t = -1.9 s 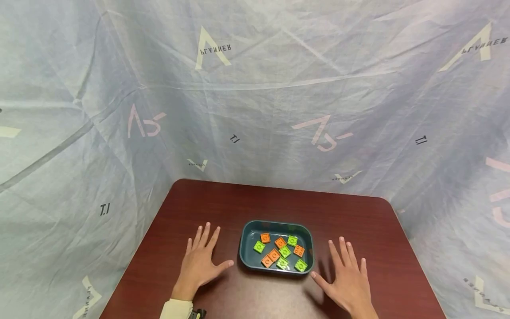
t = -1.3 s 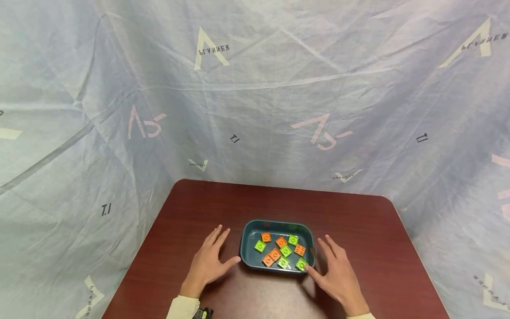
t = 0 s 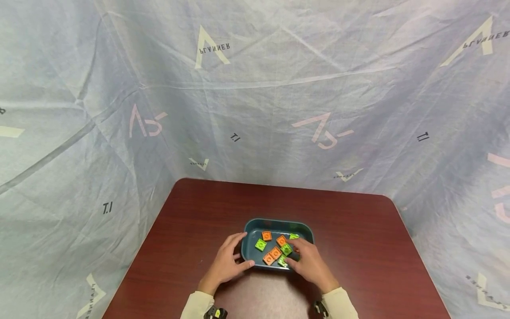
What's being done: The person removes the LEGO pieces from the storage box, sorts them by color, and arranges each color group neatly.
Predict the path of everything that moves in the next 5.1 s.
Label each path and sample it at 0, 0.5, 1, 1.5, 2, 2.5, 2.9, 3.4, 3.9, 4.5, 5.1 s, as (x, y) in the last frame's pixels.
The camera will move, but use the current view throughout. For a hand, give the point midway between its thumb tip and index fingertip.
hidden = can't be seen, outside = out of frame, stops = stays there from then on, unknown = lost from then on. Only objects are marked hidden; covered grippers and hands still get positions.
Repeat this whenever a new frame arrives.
right hand: (285, 252) (279, 250) (273, 254) (271, 251) (269, 253) (269, 252) (269, 251) stops

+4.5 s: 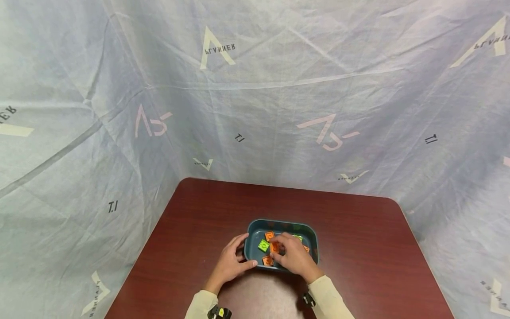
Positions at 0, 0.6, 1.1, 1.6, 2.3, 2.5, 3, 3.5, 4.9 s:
orange square LEGO piece: (275, 248) (274, 246) (277, 246) (281, 242) (294, 241) (299, 239) (317, 233) (325, 230) (324, 222)
right hand: (270, 250) (272, 248) (274, 247) (279, 244) (292, 242) (298, 240) (317, 234) (326, 229) (326, 222)

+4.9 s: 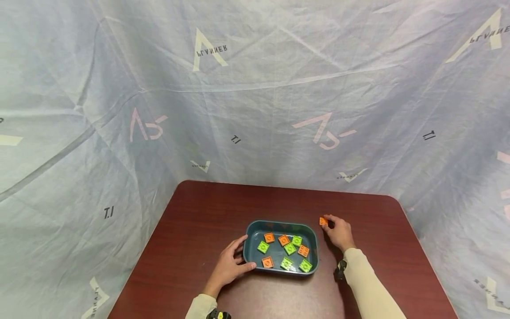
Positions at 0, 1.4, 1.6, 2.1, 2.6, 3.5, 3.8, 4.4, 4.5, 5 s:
right hand: (325, 221) (315, 220) (307, 223) (289, 232) (277, 242) (266, 254) (265, 258) (263, 263) stops

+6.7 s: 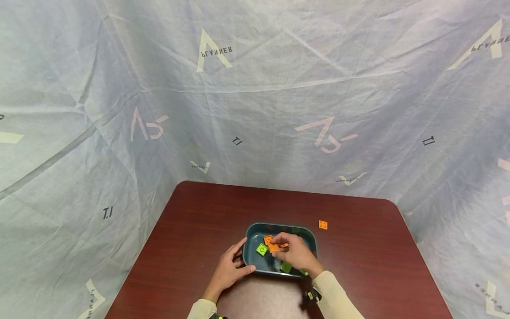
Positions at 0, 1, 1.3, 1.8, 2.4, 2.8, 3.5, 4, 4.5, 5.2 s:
orange square LEGO piece: (274, 249) (298, 233) (306, 231) (314, 227) (325, 224) (333, 226) stops
right hand: (271, 250) (297, 236) (305, 232) (314, 228) (326, 224) (333, 226) (334, 228) (332, 225) (309, 226) (280, 236)

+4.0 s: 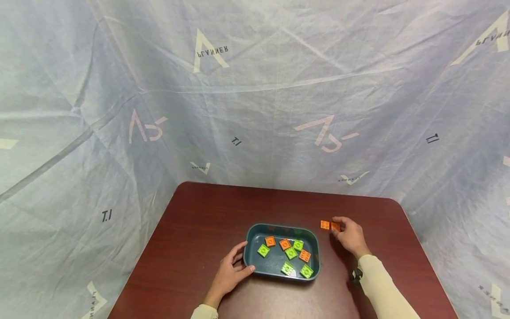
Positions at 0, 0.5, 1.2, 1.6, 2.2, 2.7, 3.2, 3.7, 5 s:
orange square LEGO piece: (270, 241) (270, 241) (270, 241) (270, 241) (270, 242) (271, 244) (271, 245) (272, 242) (296, 228)
right hand: (334, 225) (310, 226) (281, 237) (270, 240) (266, 243) (267, 248) (267, 245) (270, 242) (296, 230)

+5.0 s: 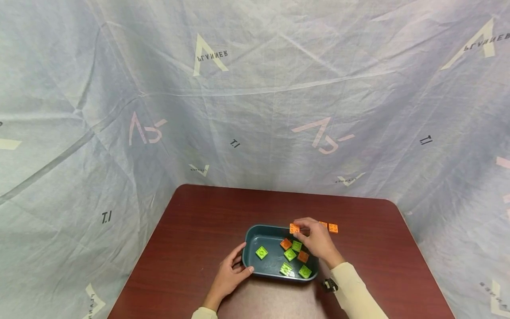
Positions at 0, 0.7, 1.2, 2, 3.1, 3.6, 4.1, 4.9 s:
orange square LEGO piece: (294, 229) (313, 226) (325, 226) (340, 227) (345, 229) (344, 229) (345, 228) hidden
right hand: (294, 230) (314, 227) (328, 225) (343, 228) (347, 230) (346, 230) (341, 225) (318, 223)

